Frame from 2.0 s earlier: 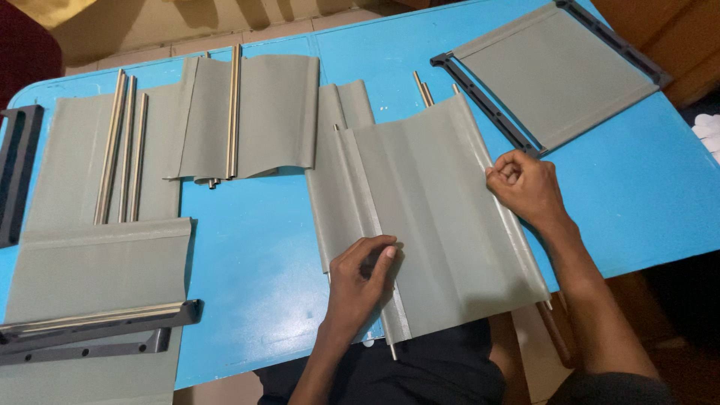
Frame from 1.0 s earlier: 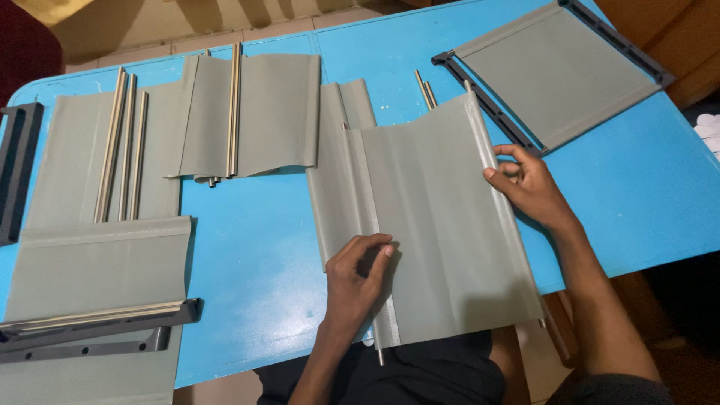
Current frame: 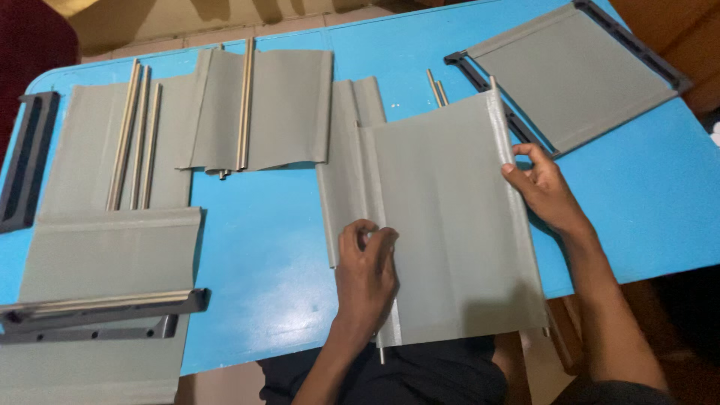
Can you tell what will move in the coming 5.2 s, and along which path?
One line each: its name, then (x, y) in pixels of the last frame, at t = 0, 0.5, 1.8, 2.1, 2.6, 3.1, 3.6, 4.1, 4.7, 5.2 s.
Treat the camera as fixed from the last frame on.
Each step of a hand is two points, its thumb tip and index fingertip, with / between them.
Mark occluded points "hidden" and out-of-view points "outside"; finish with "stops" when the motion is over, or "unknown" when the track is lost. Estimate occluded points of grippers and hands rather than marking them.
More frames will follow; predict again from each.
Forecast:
grey fabric panel with rods in its hems: (452, 225) (449, 225) (433, 242) (434, 256) (451, 272) (445, 273) (445, 272) (454, 267) (404, 220) (385, 226)
left hand: (389, 245)/(392, 237) (375, 256)/(382, 217) (367, 237)/(367, 223) (370, 248)/(362, 229) (389, 256)/(372, 215) (387, 257)/(367, 224) (380, 263)/(367, 242) (383, 278)/(363, 252) (332, 258)/(315, 231) (326, 244)/(309, 221)
right hand: (504, 170)/(507, 157) (505, 169)/(505, 155) (487, 201)/(485, 173) (493, 208)/(493, 213) (506, 221)/(513, 231) (498, 228)/(513, 233) (455, 225)/(469, 218) (504, 220)/(521, 200) (471, 174)/(484, 148) (431, 155)/(439, 142)

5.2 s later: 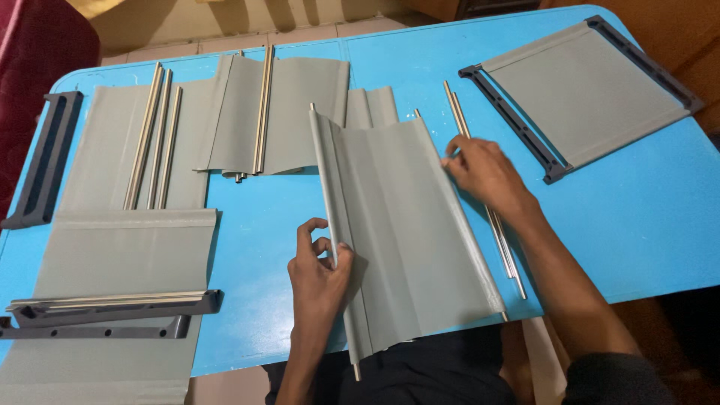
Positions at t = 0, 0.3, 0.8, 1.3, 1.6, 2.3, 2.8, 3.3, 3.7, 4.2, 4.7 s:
grey fabric panel with rods in its hems: (399, 231) (403, 229) (409, 223) (412, 217) (413, 215) (413, 211) (420, 186) (420, 141) (418, 141) (414, 134) (411, 137)
pair of metal rods: (484, 191) (484, 192) (464, 175) (409, 208) (414, 205) (420, 175) (420, 175) (420, 175) (458, 100) (460, 110) (440, 144)
left hand: (340, 247)/(324, 224) (344, 243)/(328, 220) (350, 235)/(335, 211) (358, 223)/(342, 200) (361, 216)/(346, 193) (361, 214)/(347, 189) (368, 184)/(354, 159) (377, 137)/(364, 116) (383, 155)/(377, 123) (416, 179)/(411, 160) (418, 179)/(409, 155)
right hand: (446, 162)/(453, 150) (463, 161)/(482, 144) (445, 145)/(455, 154) (389, 184)/(409, 153) (405, 178)/(410, 156) (422, 150)/(432, 128) (454, 138)/(468, 113) (453, 94)/(467, 68) (440, 97)/(446, 85) (438, 120)/(436, 109) (423, 154)/(423, 140)

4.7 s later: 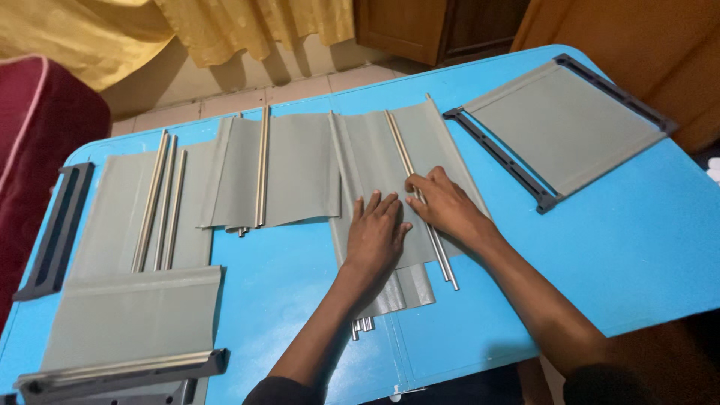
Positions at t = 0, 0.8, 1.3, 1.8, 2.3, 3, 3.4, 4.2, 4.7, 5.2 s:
pair of metal rods: (421, 199) (401, 196) (392, 168) stops
grey fabric sheet: (126, 358) (126, 358) (126, 358) (126, 358) (83, 392) (92, 379) (162, 325) (355, 206) (339, 220) (347, 218)
black plastic side bracket: (152, 396) (152, 396) (152, 396) (152, 396) (152, 396) (152, 396) (152, 396) (152, 396) (152, 396) (316, 227)
metal rod: (112, 372) (112, 372) (112, 372) (112, 372) (112, 372) (112, 372) (112, 372) (112, 372) (112, 372) (350, 212)
metal rod: (115, 367) (115, 367) (115, 367) (115, 367) (115, 367) (115, 367) (115, 367) (115, 367) (115, 367) (353, 208)
left hand: (408, 226)/(398, 202) (400, 242)/(392, 224) (293, 287)/(282, 268) outside outside outside (74, 404)/(69, 389) (294, 253)/(286, 241) (291, 260)/(284, 254) (315, 232)/(320, 207)
right hand: (410, 201)/(410, 188) (398, 201)/(395, 187) (337, 259)/(328, 246) (164, 344)/(156, 324) (131, 312)/(124, 281) (142, 294)/(153, 288) (218, 257)/(229, 252) (418, 177)/(422, 176) (401, 177)/(407, 157) (354, 223)/(356, 214)

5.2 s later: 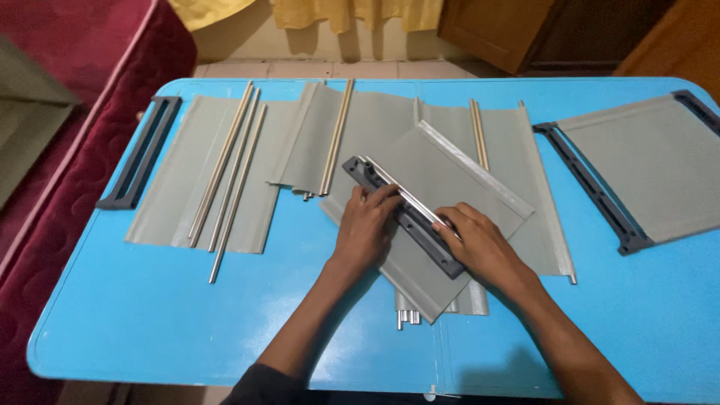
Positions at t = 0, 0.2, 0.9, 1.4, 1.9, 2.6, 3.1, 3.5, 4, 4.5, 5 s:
black plastic side bracket: (402, 220) (399, 220) (395, 217) (398, 218) (397, 218) (393, 220) (395, 220) (393, 225) (391, 225) (389, 224) (384, 223)
metal rod: (421, 209) (423, 211) (430, 203) (423, 213) (424, 211) (427, 212) (429, 213) (439, 209) stops
metal rod: (424, 206) (427, 208) (435, 200) (427, 208) (427, 207) (431, 210) (434, 210) (444, 207) stops
left hand: (389, 222)/(402, 199) (393, 224)/(405, 203) (390, 221)/(401, 203) (388, 228)/(400, 204) (382, 229)/(396, 209) (384, 226)/(395, 211) (402, 224)/(394, 214) (408, 233)/(390, 216) (410, 235)/(389, 218) (407, 235)/(387, 222) (402, 233)/(386, 221)
right hand: (435, 225)/(436, 215) (434, 224)/(441, 222) (440, 217)/(445, 214) (438, 226)/(441, 213) (439, 227)/(440, 212) (440, 230)/(443, 215) (441, 227)/(443, 219) (446, 221)/(447, 208) (449, 219)/(449, 207) (445, 226)/(446, 209) (450, 218)/(452, 207)

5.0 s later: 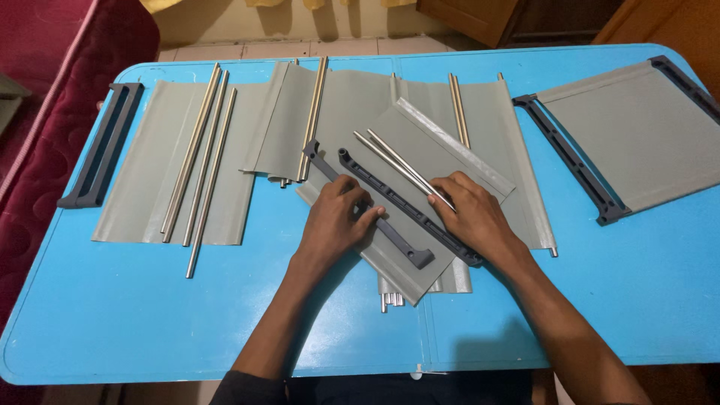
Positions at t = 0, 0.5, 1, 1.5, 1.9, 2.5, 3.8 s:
black plastic side bracket: (367, 206) (355, 206) (355, 209) (346, 210) (330, 201) (297, 256) (249, 286)
black plastic side bracket: (408, 208) (408, 208) (408, 208) (408, 208) (408, 208) (401, 193) (272, 257)
metal rod: (421, 187) (421, 185) (422, 184) (422, 185) (425, 172) (383, 199) (271, 226)
metal rod: (426, 183) (428, 180) (428, 179) (425, 183) (431, 168) (395, 189) (277, 222)
left hand: (383, 215)/(367, 204) (361, 201)/(361, 185) (357, 199)/(304, 126) (351, 205)/(320, 130) (333, 196)/(282, 134) (307, 241)/(249, 194) (252, 259)/(218, 240)
right hand: (431, 198)/(434, 187) (433, 194)/(434, 183) (434, 194)/(433, 184) (430, 201)/(433, 187) (436, 188)/(439, 178) (394, 209)/(403, 198) (273, 231)/(290, 238)

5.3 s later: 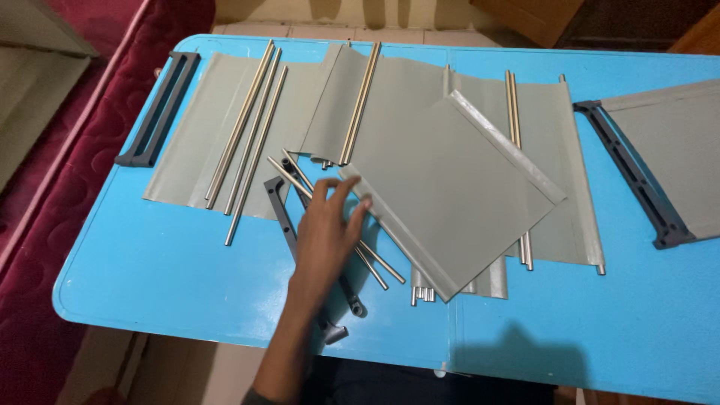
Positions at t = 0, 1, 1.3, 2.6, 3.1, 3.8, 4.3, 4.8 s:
grey fabric sheet: (452, 194) (454, 191) (449, 196) (444, 193) (441, 177) (453, 168) (451, 151) (459, 136)
metal rod: (336, 220) (342, 221) (402, 227) (473, 152) (474, 147) (460, 157) (458, 168) (446, 193)
left hand: (364, 203)/(355, 178) (353, 172)/(349, 167) (344, 161)/(341, 160) (383, 200)/(387, 196) (373, 167)/(381, 172) (425, 217)/(424, 227) (387, 171)/(385, 161) (394, 184)/(395, 171)
right hand: (518, 358)/(495, 354) (353, 240)/(369, 235) (407, 233)/(414, 235) (475, 178)/(467, 158) (475, 180)/(470, 157) (461, 191)/(457, 168) (464, 204)/(462, 168) (449, 204)/(442, 188)

